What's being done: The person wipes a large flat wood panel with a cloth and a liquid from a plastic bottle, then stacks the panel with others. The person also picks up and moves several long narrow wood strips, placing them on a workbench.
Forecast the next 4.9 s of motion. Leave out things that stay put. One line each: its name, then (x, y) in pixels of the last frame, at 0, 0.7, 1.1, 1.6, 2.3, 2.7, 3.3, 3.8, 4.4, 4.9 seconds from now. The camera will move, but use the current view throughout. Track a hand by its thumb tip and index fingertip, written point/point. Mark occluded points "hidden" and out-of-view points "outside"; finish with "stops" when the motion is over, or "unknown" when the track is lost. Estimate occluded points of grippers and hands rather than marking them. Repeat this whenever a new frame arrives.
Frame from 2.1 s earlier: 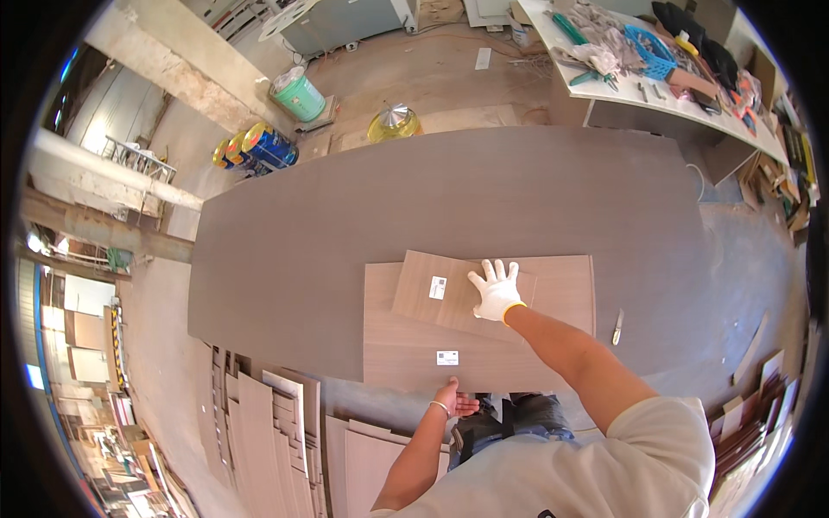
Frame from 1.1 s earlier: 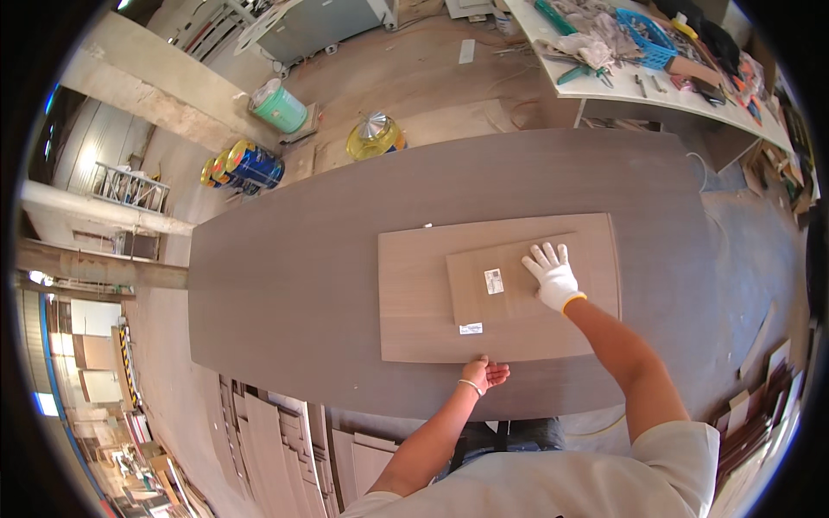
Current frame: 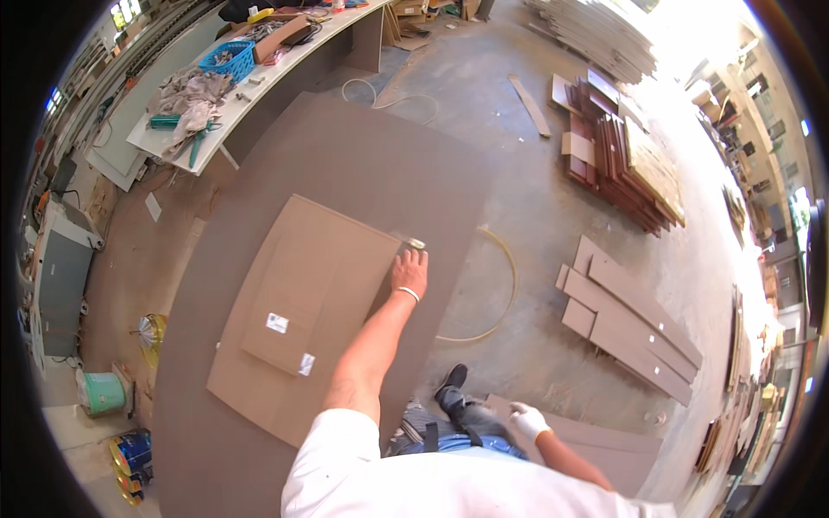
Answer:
utility knife: (411, 242) (329, 232) stops
yellow air blow gun with hose: hidden hidden hidden (409, 274) (409, 274) (409, 274) (409, 274) (409, 274) (409, 274) (438, 278)
left hand: (424, 269)/(426, 254) (356, 243)/(351, 235) (377, 265)/(355, 237) (391, 266)/(385, 236) (492, 337)/(486, 332) (440, 394)/(434, 395) (424, 310)/(415, 304) (450, 286)/(446, 276) (508, 338)/(506, 334) (495, 379)/(496, 375)
right hand: (517, 416)/(515, 407) (535, 450)/(534, 444) (541, 399)/(540, 391) (489, 458)/(489, 452) (583, 420)/(579, 414) (551, 413)/(545, 407) (505, 401)/(497, 397) (512, 380)/(503, 380) (522, 368)/(516, 368) (549, 298)/(542, 294)

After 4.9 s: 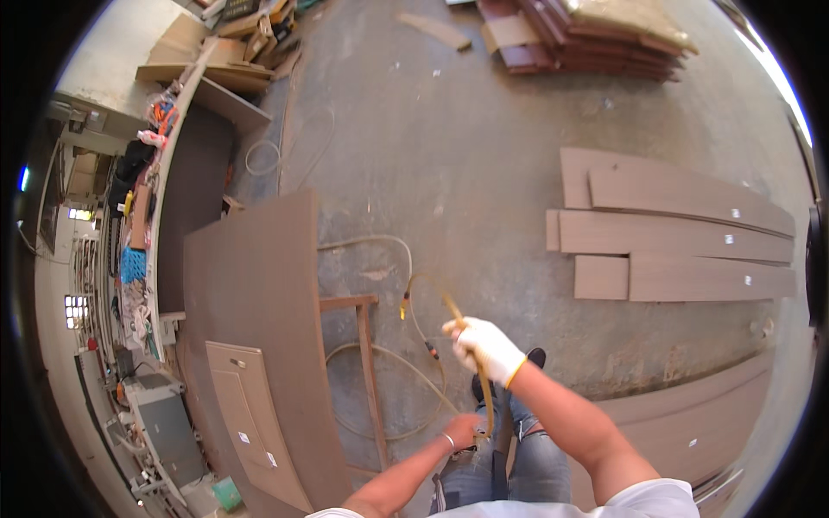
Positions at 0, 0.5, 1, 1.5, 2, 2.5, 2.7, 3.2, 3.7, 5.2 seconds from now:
yellow air blow gun with hose: (404, 308) (410, 230) (756, 216) (775, 340) (599, 426) (699, 361) (672, 362) (658, 339) (660, 341) (771, 345)
long narrow wood strip: (712, 278) (712, 278) (712, 278) (712, 278) (712, 278) (718, 289) (713, 294) (717, 296) (716, 285) (764, 307)
left hand: (479, 421)/(484, 414) (398, 242)/(417, 246) (688, 434)/(689, 433) (709, 435)/(715, 428) (596, 315)/(589, 305) (630, 293)/(630, 257) (625, 304)/(625, 267) (643, 319)/(650, 282) (652, 296)/(656, 279) (616, 399)/(633, 358)
right hand: (468, 339)/(459, 334) (522, 450)/(511, 436) unknown

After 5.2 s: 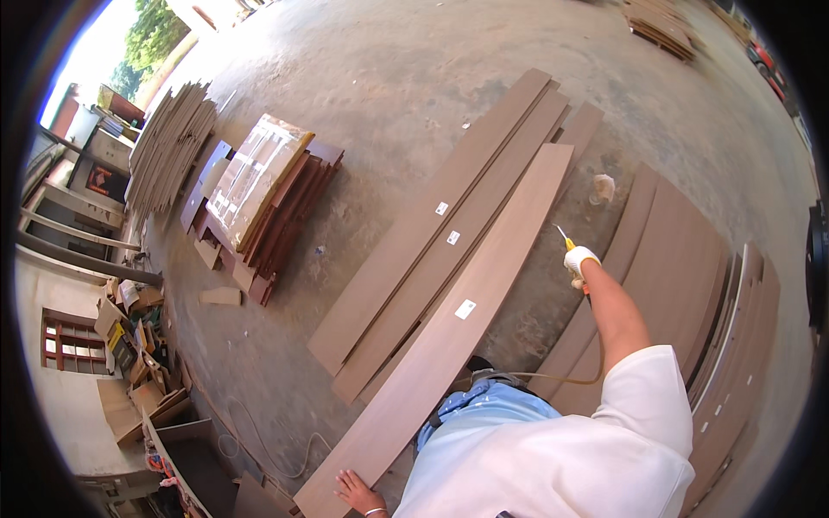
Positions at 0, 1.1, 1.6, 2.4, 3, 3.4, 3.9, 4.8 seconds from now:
yellow air blow gun with hose: (571, 247) (495, 269) (326, 395) (279, 514) outside outside outside outside
long narrow wood strip: (464, 311) (419, 432) outside outside outside outside outside outside
left hand: (367, 488)/(349, 472) outside outside outside outside outside outside outside
right hand: (566, 265)/(568, 269) (480, 281)/(482, 281) (320, 404)/(322, 400) outside/(291, 516) outside outside outside outside

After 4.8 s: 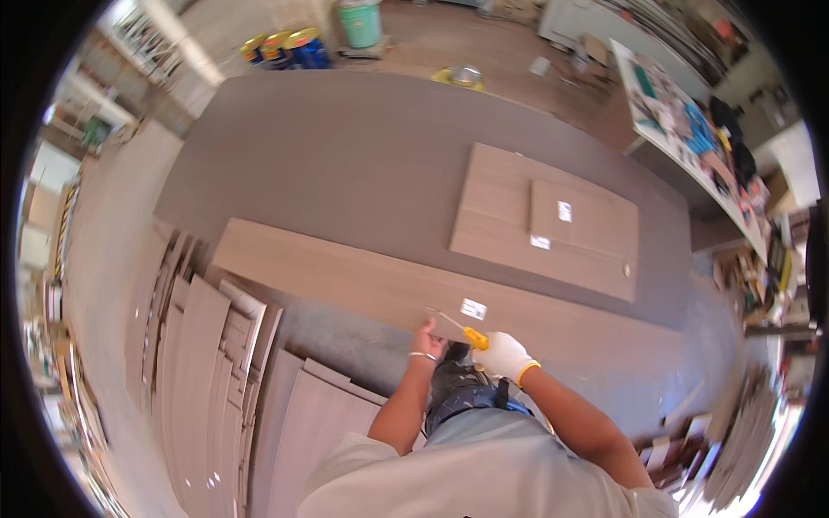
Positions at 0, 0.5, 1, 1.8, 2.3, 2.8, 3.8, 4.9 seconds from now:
yellow air blow gun with hose: (475, 338) (539, 409) (514, 461) (485, 513) (451, 495) outside outside outside
long narrow wood strip: (453, 300) (540, 307) (581, 337) (636, 438) stops
long narrow wood strip: (520, 496) (520, 496) (520, 496) (520, 496) (520, 496) outside outside outside
left hand: (422, 316)/(426, 314) (461, 342)/(460, 318) (485, 318)/(503, 288) (552, 423)/(556, 418) (527, 475)/(528, 472) (504, 499)/(512, 498) (541, 479)/(543, 462) (549, 493)/(556, 469)
right hand: (470, 354)/(480, 353) (532, 413)/(530, 421) (506, 463)/(501, 464) (475, 511)/(472, 507) (454, 496)/(446, 491) outside outside outside

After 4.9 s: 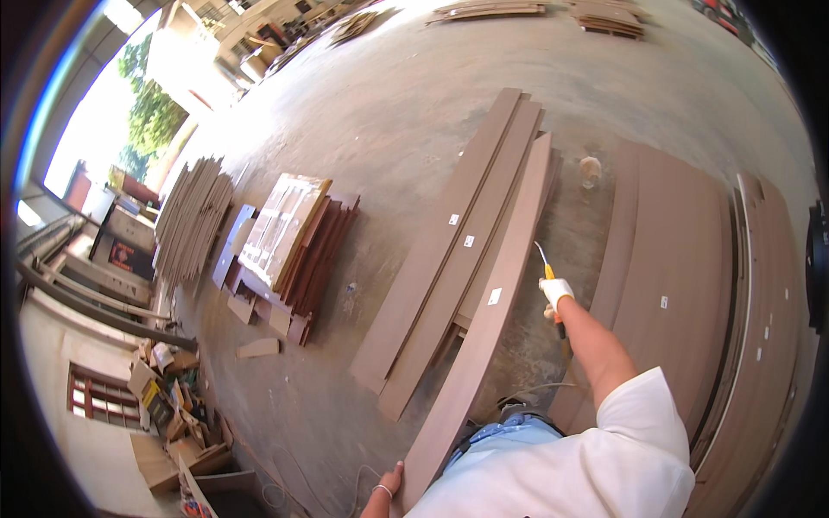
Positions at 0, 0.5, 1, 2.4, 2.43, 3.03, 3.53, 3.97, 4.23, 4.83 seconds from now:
yellow air blow gun with hose: (549, 276) (544, 288) (529, 318) (334, 502) (332, 508) outside outside outside outside outside
long narrow wood strip: (490, 311) (505, 322) (476, 371) outside outside outside outside outside outside outside
left hand: (401, 460)/(397, 474) (409, 465)/(408, 478) (390, 515)/outside outside outside outside outside outside outside outside
right hand: (543, 281)/(551, 287) (524, 298)/(529, 301) (511, 330)/(511, 318) (340, 511)/(338, 508) (341, 517)/(337, 514) outside outside outside outside outside

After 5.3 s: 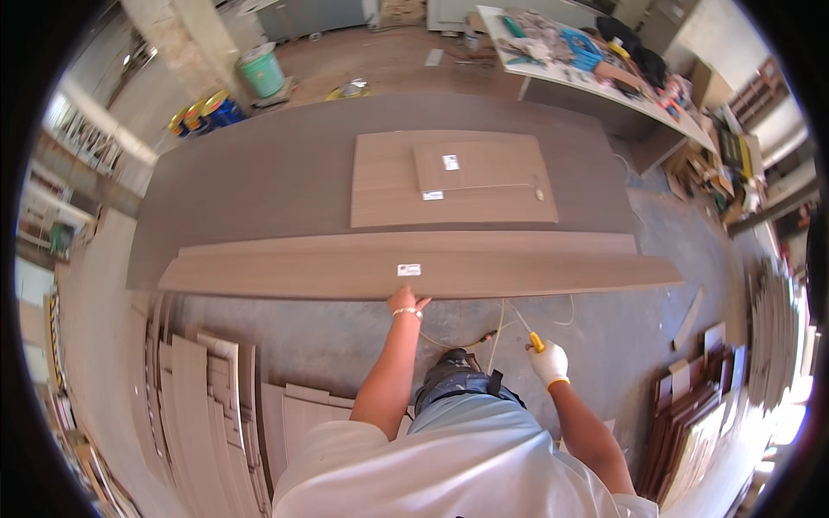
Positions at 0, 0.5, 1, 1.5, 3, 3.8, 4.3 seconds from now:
yellow air blow gun with hose: (536, 342) (522, 379) (526, 405) (529, 406) (458, 506) (536, 507) (515, 507)
long narrow wood strip: (414, 273) (445, 273) (430, 250) (416, 257) (652, 326) hidden hidden
left hand: (408, 281)/(406, 283) (429, 287)/(442, 293) (437, 272)/(430, 263) (439, 290)/(456, 245) (534, 439)/(537, 434) (565, 464)/(582, 458) (542, 466)/(555, 461)
right hand: (528, 346)/(537, 350) (516, 384)/(514, 388) (516, 411)/(512, 414) (517, 414)/(514, 413) (460, 505)/(450, 502) (541, 505)/(532, 506) (521, 503)/(514, 499)

